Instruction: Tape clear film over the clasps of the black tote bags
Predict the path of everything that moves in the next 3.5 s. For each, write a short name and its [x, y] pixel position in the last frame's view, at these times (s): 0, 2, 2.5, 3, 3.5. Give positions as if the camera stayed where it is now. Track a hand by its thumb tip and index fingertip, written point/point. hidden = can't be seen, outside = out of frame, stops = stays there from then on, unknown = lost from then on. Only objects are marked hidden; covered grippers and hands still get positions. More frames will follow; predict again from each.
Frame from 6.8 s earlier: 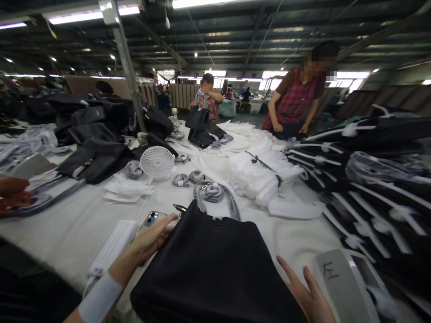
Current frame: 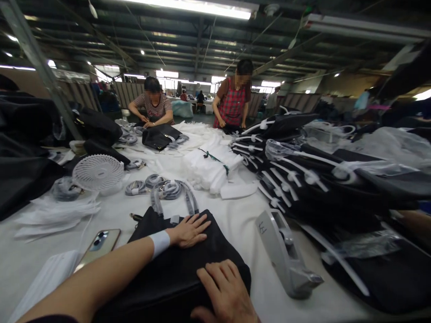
black tote bag: [178, 267] hidden [166, 275] [165, 269] [172, 269]

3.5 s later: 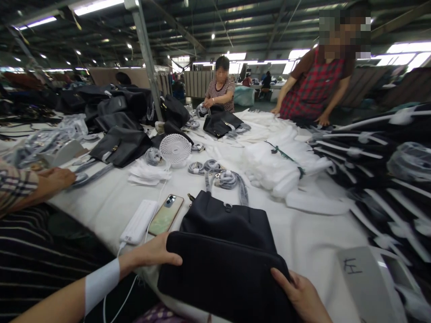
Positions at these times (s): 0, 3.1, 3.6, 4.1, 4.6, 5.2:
black tote bag: [226, 258] [213, 235] [216, 239] [218, 245] [222, 260] [225, 262]
left hand: [180, 264]/[185, 250] [169, 241]/[168, 239] [177, 245]/[172, 242] [199, 215]/[186, 224] [178, 246]/[173, 243] [197, 230]/[193, 222]

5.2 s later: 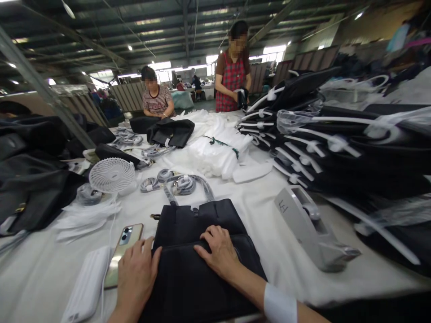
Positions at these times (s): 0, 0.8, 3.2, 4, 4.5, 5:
black tote bag: [199, 258] [200, 254] hidden [196, 232] hidden hidden
long white foam strip: hidden hidden hidden [220, 173] [234, 176] [227, 35]
folded white foam sleeve: hidden hidden hidden [230, 174] [247, 178] [247, 178]
left hand: [162, 246]/[158, 239] [210, 258]/[208, 234] unknown
right hand: [198, 245]/[202, 239] [233, 208]/[236, 201] [208, 146]/[212, 148] [245, 193]/[250, 185] [243, 185]/[244, 177] [227, 172]/[230, 162]

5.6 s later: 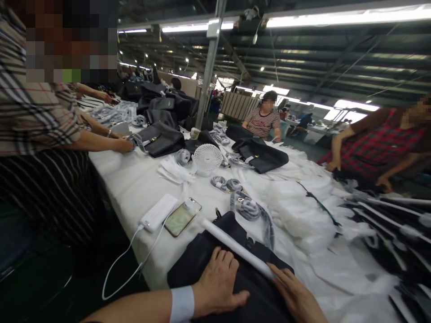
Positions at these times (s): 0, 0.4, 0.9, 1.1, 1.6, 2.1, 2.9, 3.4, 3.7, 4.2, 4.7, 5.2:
black tote bag: [229, 269] [226, 264] [229, 259] [231, 266] [235, 308] [231, 304] [227, 295] [229, 294] [237, 301] [233, 305] stops
long white foam strip: [236, 247] [245, 283] [279, 309] [296, 322] outside outside outside outside outside outside outside outside
left hand: [249, 297]/[237, 268] [257, 307]/[240, 276] [266, 303]/[240, 278] [261, 300]/[235, 279] [256, 286]/[232, 278] [257, 286]/[233, 279] [254, 281]/[235, 276] [254, 275]/[234, 272] [253, 277]/[234, 274] [250, 277]/[234, 279] [250, 274]/[233, 275] [237, 269]/[231, 271]
right hand: [275, 277]/[266, 263] [261, 289]/[252, 282] unknown

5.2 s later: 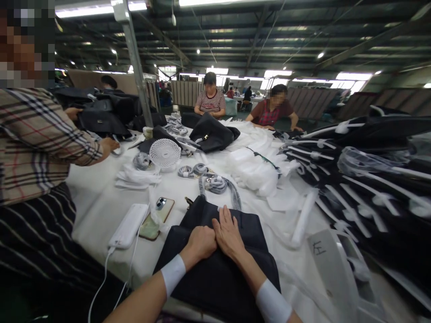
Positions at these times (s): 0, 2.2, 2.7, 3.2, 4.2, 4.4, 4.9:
black tote bag: [219, 260] [234, 225] [223, 244] [217, 259] [217, 258] [224, 257] [223, 255]
long white foam strip: [290, 278] [154, 210] [151, 221] [166, 224] [136, 226] stops
left hand: [216, 234]/[213, 238] [258, 195]/[252, 192] [239, 220]/[237, 215] [236, 235]/[235, 224] [240, 234]/[237, 222] [241, 233]/[238, 221] [220, 220]/[213, 198]

